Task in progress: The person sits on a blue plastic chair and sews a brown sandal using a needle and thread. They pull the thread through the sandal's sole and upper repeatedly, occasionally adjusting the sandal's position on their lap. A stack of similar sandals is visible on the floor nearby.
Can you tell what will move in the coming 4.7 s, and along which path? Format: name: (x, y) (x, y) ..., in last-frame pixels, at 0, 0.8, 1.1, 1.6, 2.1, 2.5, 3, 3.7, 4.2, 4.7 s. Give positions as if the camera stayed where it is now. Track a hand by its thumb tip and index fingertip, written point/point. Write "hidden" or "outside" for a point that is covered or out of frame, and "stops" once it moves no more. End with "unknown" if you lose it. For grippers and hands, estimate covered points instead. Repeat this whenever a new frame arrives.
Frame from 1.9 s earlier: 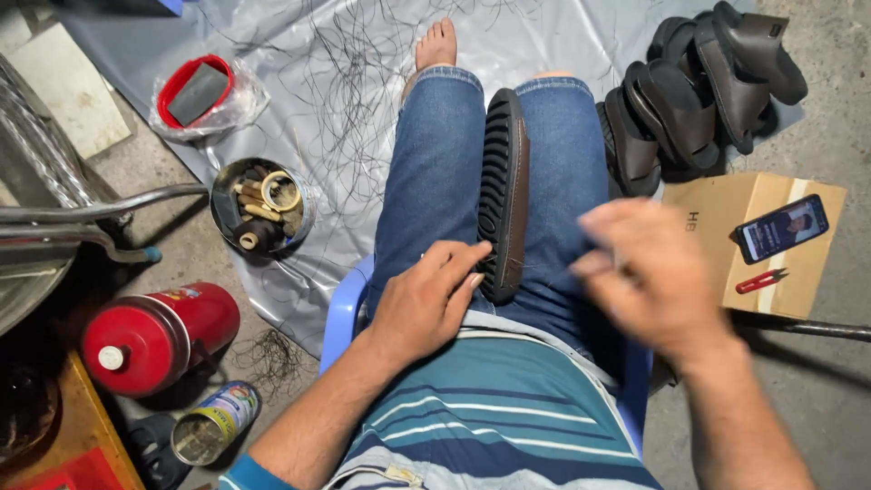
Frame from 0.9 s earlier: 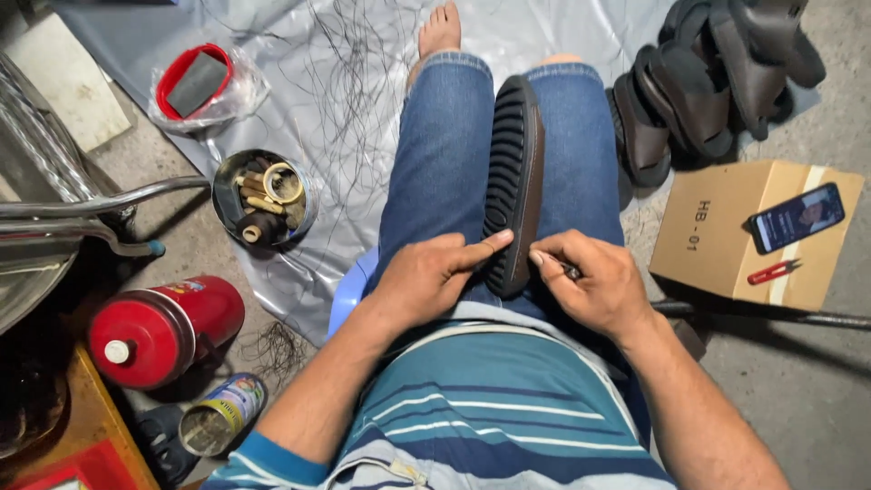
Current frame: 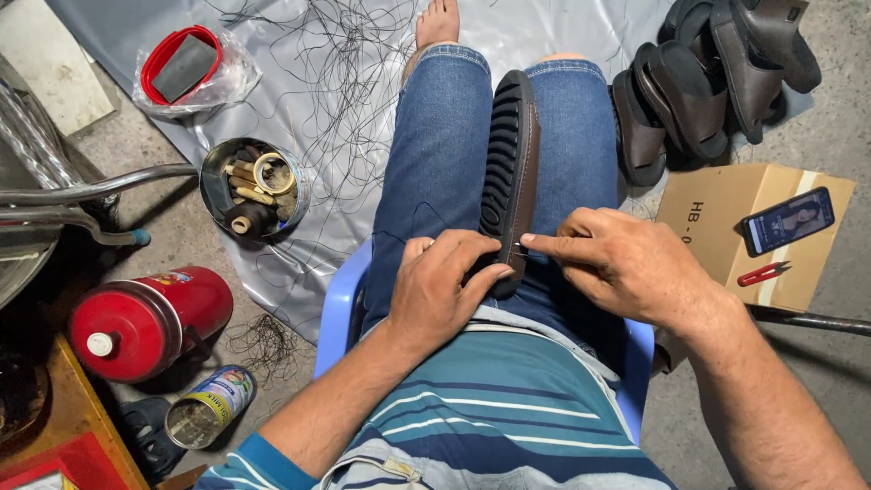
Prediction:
sewing awl needle: (525, 249) (513, 244) (512, 244) (523, 248) (516, 246) hidden hidden hidden (570, 238) (578, 269)
black sewing thread: (425, 218) (410, 240) (411, 239) (421, 237) (420, 243) (481, 237) (495, 243) (498, 244) (545, 241) (527, 262)
left hand: (507, 269)/(496, 246) (499, 266)/(501, 247) (500, 267)/(503, 247) (510, 282)/(507, 246) (508, 278)/(506, 248) (423, 254)/(429, 240) (456, 286)/(464, 274) (494, 264)/(504, 238) (508, 261)/(525, 213) (514, 258)/(522, 251)
right hand: (566, 266)/(527, 240) (545, 257)/(521, 245) (531, 255)/(517, 240) (558, 262)/(533, 247) (541, 256)/(523, 239) (537, 256)/(525, 242) (552, 264)/(530, 241) (542, 261)/(522, 249) (634, 271)/(591, 225) (543, 268)/(544, 268)

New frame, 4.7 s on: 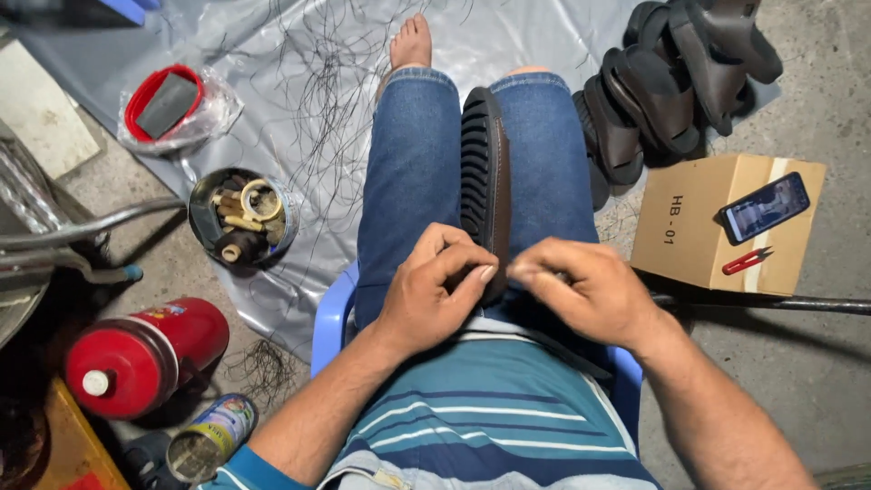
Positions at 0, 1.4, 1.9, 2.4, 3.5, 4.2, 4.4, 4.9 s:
brown sandal with black ridged sole: (485, 191) (477, 194) (474, 200) (477, 194) (467, 181) (488, 194) (485, 190) (487, 185)
sewing awl needle: (550, 275) (537, 251) (513, 256) (500, 247) (483, 241) (490, 243) (492, 244) (548, 238)
black sewing thread: (501, 272) (497, 249) (455, 249) hidden hidden (483, 250) (473, 245) (526, 242)
left hand: (488, 269)/(495, 262) (478, 290)/(477, 243) (327, 223)/(331, 236) (485, 276)/(473, 251) (475, 268)/(475, 246) (470, 267)/(479, 248) (476, 266)/(476, 233) (494, 269)/(506, 221)
right hand: (516, 277)/(518, 276) (512, 252)/(506, 243) (546, 277)/(516, 245) (544, 264)/(504, 240) (504, 254)/(489, 241) (523, 264)/(511, 256) (518, 259)/(502, 249) (601, 271)/(556, 226)

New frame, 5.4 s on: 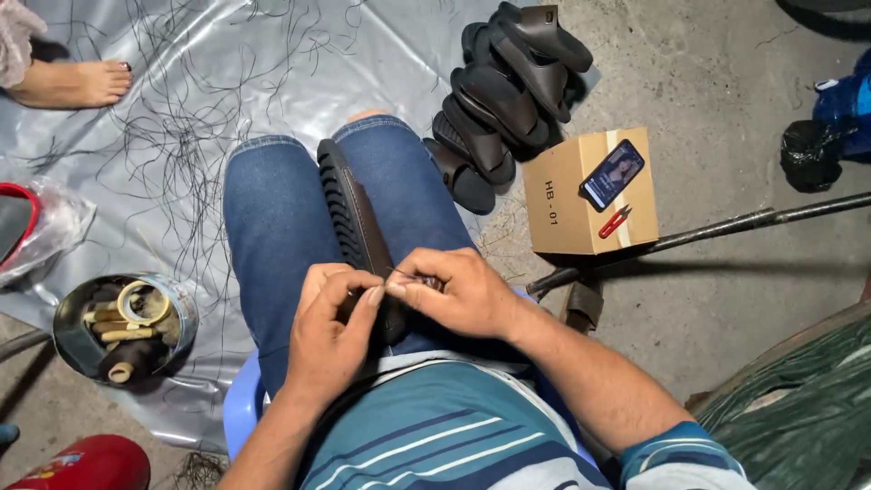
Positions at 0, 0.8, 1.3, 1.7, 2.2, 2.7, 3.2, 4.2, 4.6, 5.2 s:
brown sandal with black ridged sole: (359, 234) (339, 238) (342, 239) (347, 232) (344, 241) (344, 233) (343, 236) (351, 225) (365, 244) (347, 236)
sewing awl needle: (422, 282) (414, 275) (409, 271) (417, 281) (386, 273) (377, 275) (377, 276) hidden hidden hidden
black sewing thread: (385, 283) (401, 274) (360, 285) (382, 280) (347, 282) hidden hidden hidden hidden hidden
left hand: (376, 293)/(380, 285) (351, 321)/(342, 284) (330, 427)/(358, 419) (345, 309)/(358, 276) (188, 299)/(168, 295) (370, 307)/(353, 280) (368, 305)/(352, 282) (375, 313)/(362, 283) (367, 330)/(368, 308) (334, 288)/(342, 275)
right hand: (393, 291)/(392, 288) (483, 221)/(477, 190) (376, 264)/(368, 264) (390, 276)/(382, 274) (420, 280)/(389, 268) (416, 273)/(387, 271) (415, 274)/(382, 271) (381, 276)/(371, 265) (398, 295)/(387, 283) (394, 276)/(374, 273)

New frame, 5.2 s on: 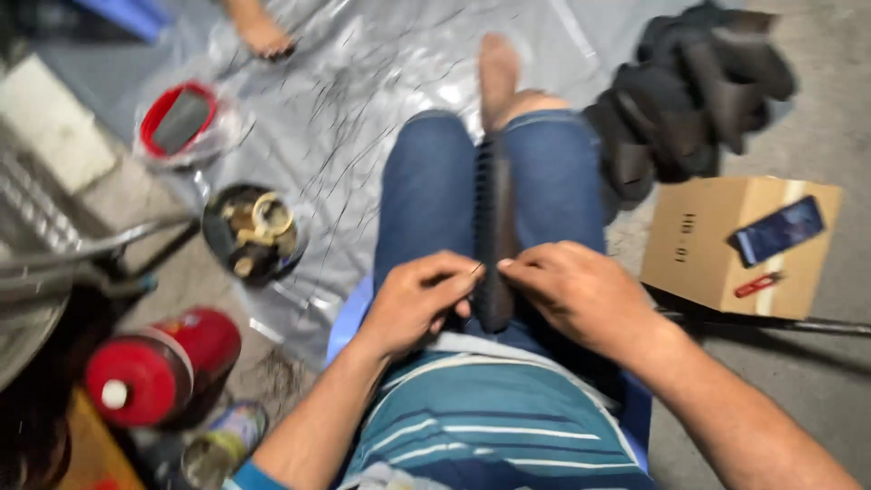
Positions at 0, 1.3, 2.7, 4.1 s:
sewing awl needle: hidden (558, 264) (549, 250) (514, 257)
left hand: (471, 276)/(479, 265) (507, 265)/(512, 259) (479, 310)/(487, 312) (498, 284)/(492, 254)
right hand: (526, 281)/(507, 272) (536, 262)/(527, 248) (519, 248)/(514, 241) (556, 270)/(518, 249)

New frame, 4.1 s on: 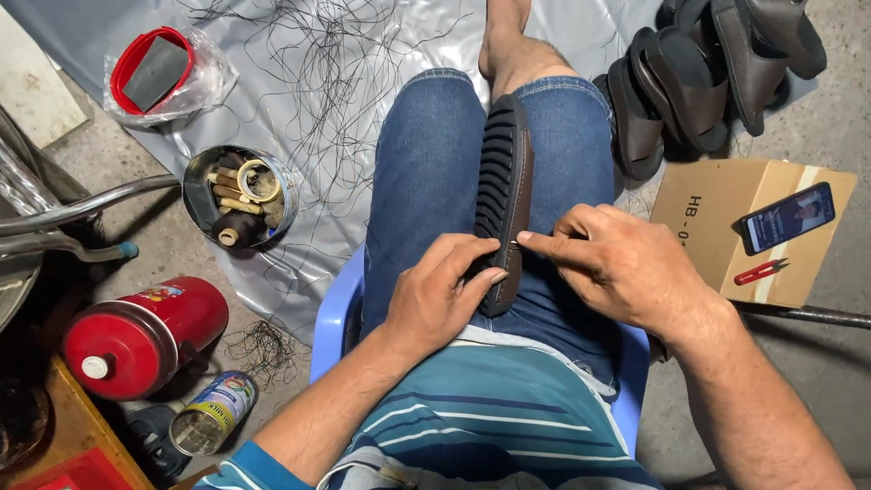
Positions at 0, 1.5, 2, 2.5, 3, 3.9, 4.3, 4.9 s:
sewing awl needle: (517, 245) hidden hidden (549, 221) (537, 236) (547, 240) (564, 238) (532, 230)
black sewing thread: hidden (482, 230) (492, 231) (539, 228) (520, 239) (481, 239) (519, 229) (480, 237)
left hand: (500, 275)/(494, 241) (443, 265)/(452, 263) (483, 253)/(501, 214) (524, 245)/(530, 221) (503, 239)/(507, 235) (462, 257)/(471, 237) (487, 297)/(497, 237) (335, 180)/(335, 192)
right hand: (561, 261)/(522, 237) (528, 245)/(520, 236) (524, 247)/(506, 232) (607, 249)/(559, 203) (529, 234)/(532, 236) (547, 243)/(539, 226) (534, 230)/(531, 221) (575, 256)/(542, 224)

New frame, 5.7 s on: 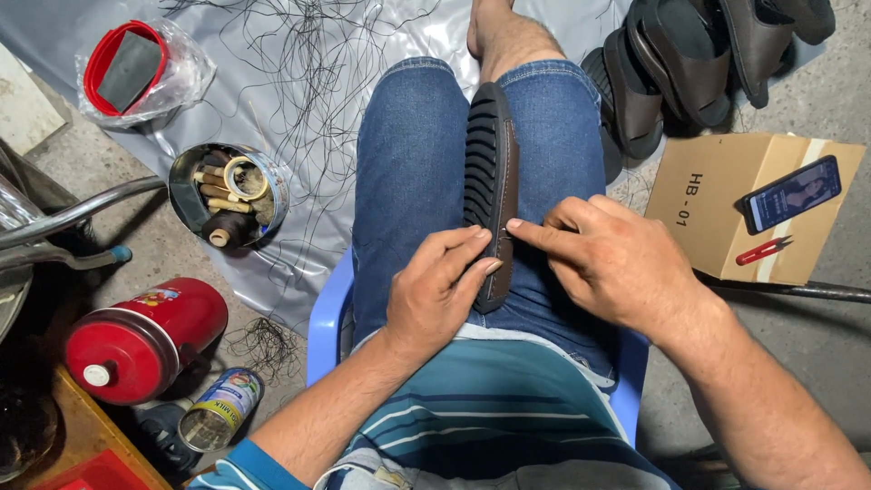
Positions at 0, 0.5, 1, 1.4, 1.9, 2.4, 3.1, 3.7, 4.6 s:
sewing awl needle: (508, 235) (498, 226) (522, 228) (542, 230) (566, 232) (540, 253) (549, 223) (566, 234) (503, 228)
black sewing thread: (471, 230) (473, 225) (472, 226) (490, 229) (535, 237) (503, 248) (502, 225) hidden hidden
left hand: (493, 263)/(486, 235) (494, 260)/(491, 237) (466, 277)/(476, 271) (465, 252)/(508, 204) (520, 248)/(526, 233) (488, 270)/(494, 256) (454, 301)/(479, 299) (452, 256)/(475, 223) (492, 257)/(481, 227)
right hand: (548, 253)/(511, 224) (512, 235)/(504, 226) (519, 238)/(509, 234) (529, 249)/(513, 233) (588, 273)/(564, 188) (517, 255)/(524, 257) (524, 217)/(516, 210) (537, 235)/(521, 219) (554, 241)/(510, 216)

